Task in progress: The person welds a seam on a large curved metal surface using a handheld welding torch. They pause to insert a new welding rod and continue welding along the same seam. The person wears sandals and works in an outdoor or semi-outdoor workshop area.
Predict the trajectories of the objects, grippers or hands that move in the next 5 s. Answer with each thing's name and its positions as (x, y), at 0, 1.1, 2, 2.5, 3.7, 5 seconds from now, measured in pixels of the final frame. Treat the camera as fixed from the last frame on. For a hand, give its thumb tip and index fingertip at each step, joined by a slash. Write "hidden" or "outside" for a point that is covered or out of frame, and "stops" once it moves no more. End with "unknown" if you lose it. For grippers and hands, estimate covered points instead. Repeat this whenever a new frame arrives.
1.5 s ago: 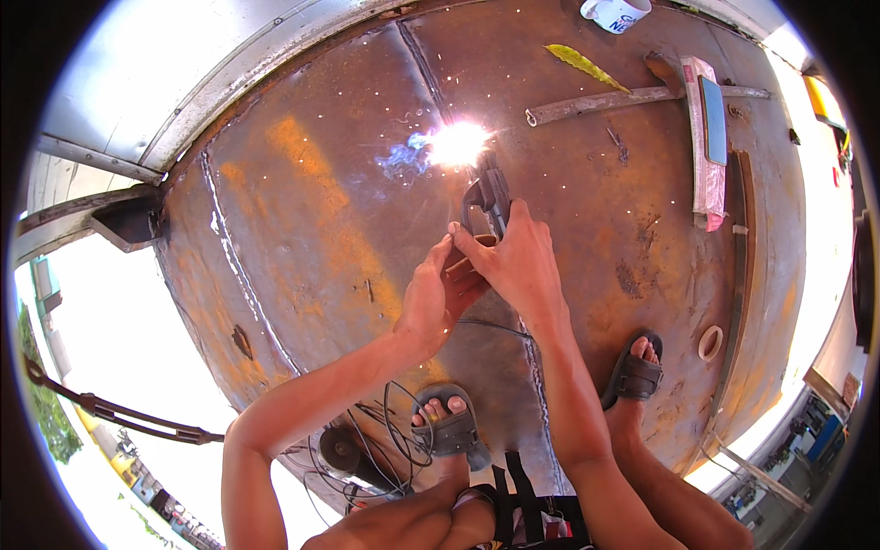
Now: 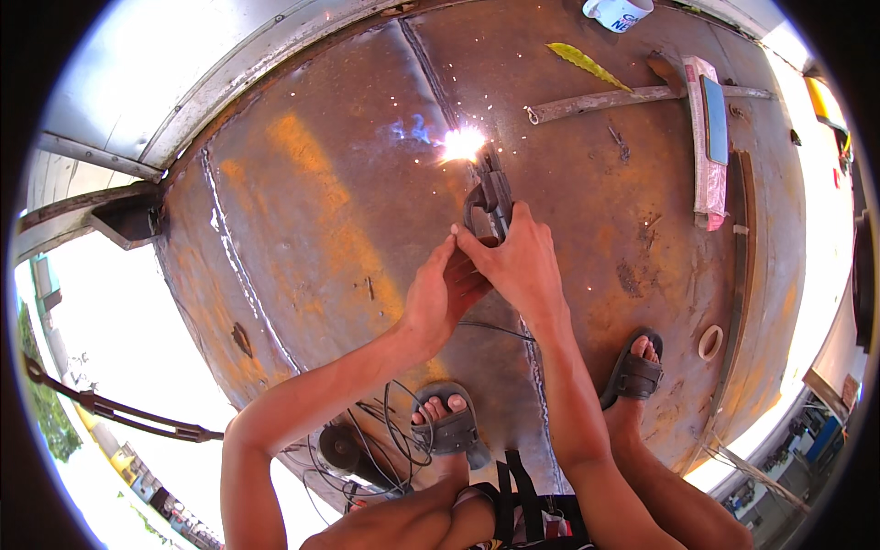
black welding electrode holder: (495, 201) (494, 203) (494, 205) (495, 206) (563, 267) (591, 271)
thin black welding cable: (386, 411) (386, 411) (386, 411) (386, 411) (411, 353) (396, 345)
left hand: (447, 235)/(483, 237) (448, 236)/(483, 242) (448, 241)/(483, 243) (450, 241)/(485, 244) (508, 389)/(502, 370) (387, 357)/(378, 344)
right hand: (460, 231)/(508, 232) (460, 233)/(507, 235) (460, 236)/(506, 237) (460, 238)/(508, 239) (579, 271)/(558, 266) (608, 280)/(584, 267)

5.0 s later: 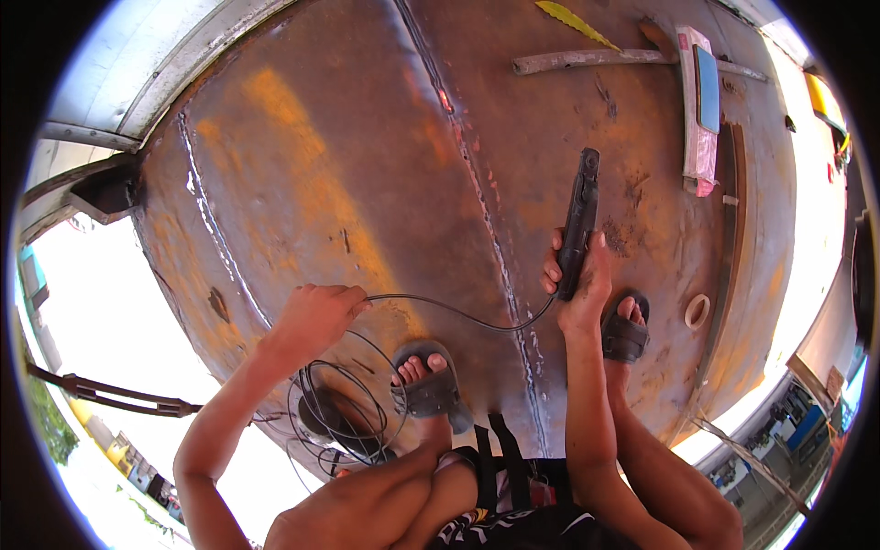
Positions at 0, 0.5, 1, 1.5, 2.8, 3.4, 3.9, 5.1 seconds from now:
black welding electrode holder: (579, 224) (595, 215) (614, 212) (582, 218) (486, 168) stops
thin black welding cable: (374, 297) (389, 335) (374, 330) (417, 301) (374, 337) stops
short burnt welding rod stub: hidden (609, 133) (615, 133) hidden (464, 114) (460, 114) (459, 113) (470, 111)
left hand: (366, 312)/(356, 299) (362, 347)/(398, 370) (355, 349)/(367, 364) (405, 312)/(403, 284) (470, 203)/(482, 185) (466, 202)/(482, 184) (465, 200)/(479, 184) (468, 198)/(486, 186)
right hand: (597, 233)/(572, 221) (600, 247)/(587, 211) (644, 227)/(603, 213) (605, 227)/(571, 210) (494, 203)/(511, 166) stops

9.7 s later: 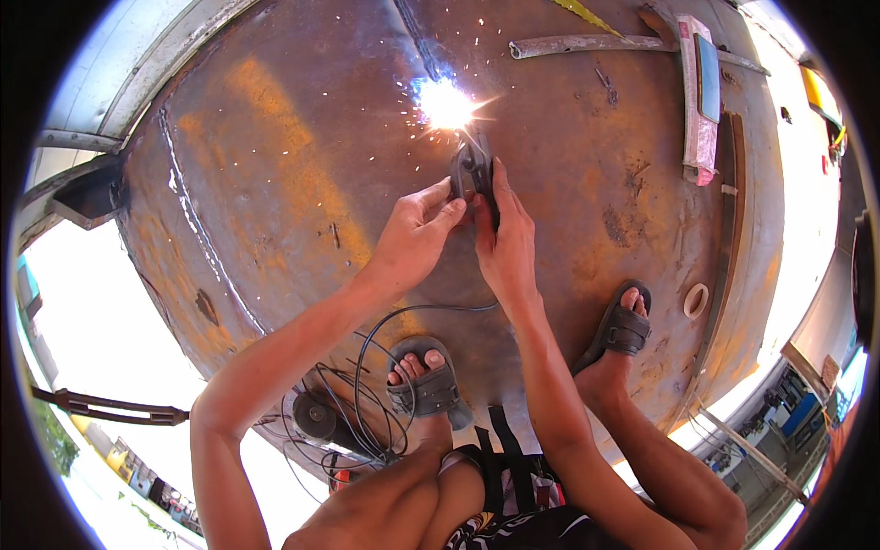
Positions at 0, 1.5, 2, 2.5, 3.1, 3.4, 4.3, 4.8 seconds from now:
black welding electrode holder: (473, 168) (475, 170) (497, 177) (359, 229) (288, 238) (330, 247) (326, 258) (341, 257)
left hand: (462, 200)/(476, 185) (461, 203)/(474, 189) (478, 205)/(495, 207) (365, 211)/(372, 215) (301, 219)/(303, 229) (342, 239)/(341, 240) (324, 244)/(332, 233) (334, 243)/(343, 235)
right hand: (482, 201)/(500, 158) (481, 203)/(498, 159) (495, 221)/(529, 181) (394, 282)/(420, 205) (484, 216)/(511, 160) (523, 209)/(530, 183) (688, 171)/(698, 166) (699, 177)/(703, 174)

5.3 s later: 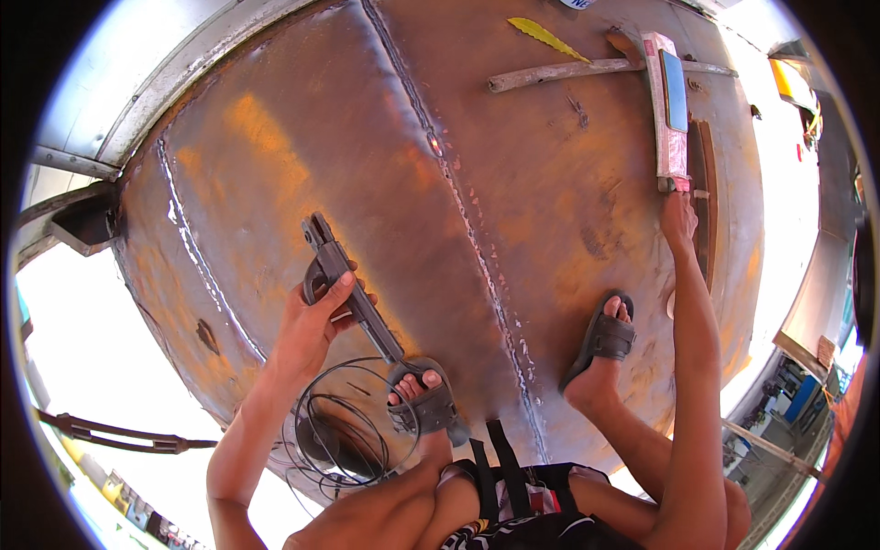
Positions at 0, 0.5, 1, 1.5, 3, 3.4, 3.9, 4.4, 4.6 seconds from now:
black welding electrode holder: (346, 286) (365, 287) (400, 313) (399, 296) (616, 107) (730, 276) (724, 324) (706, 362) (664, 367)
long thin welding rod: (683, 190) (626, 334) (531, 58) (480, 55) hidden hidden hidden (711, 350) (615, 360)
left hand: (343, 274)/(349, 268) (367, 282)/(374, 279) (439, 328)/(422, 331) (440, 325)/(414, 325) (424, 64)/(462, 79) outside/(632, 57) (725, 147)/(656, 96) (626, 423)/(600, 350) (529, 390)/(526, 345)
right hand: (665, 199)/(675, 197) (620, 373)/(615, 373) (492, 189)/(491, 177) (447, 151)/(448, 127) (641, 114)/(571, 128) (772, 229)/(736, 222) (734, 334)/(703, 309) (698, 393)/(682, 365) (654, 398)/(639, 370)

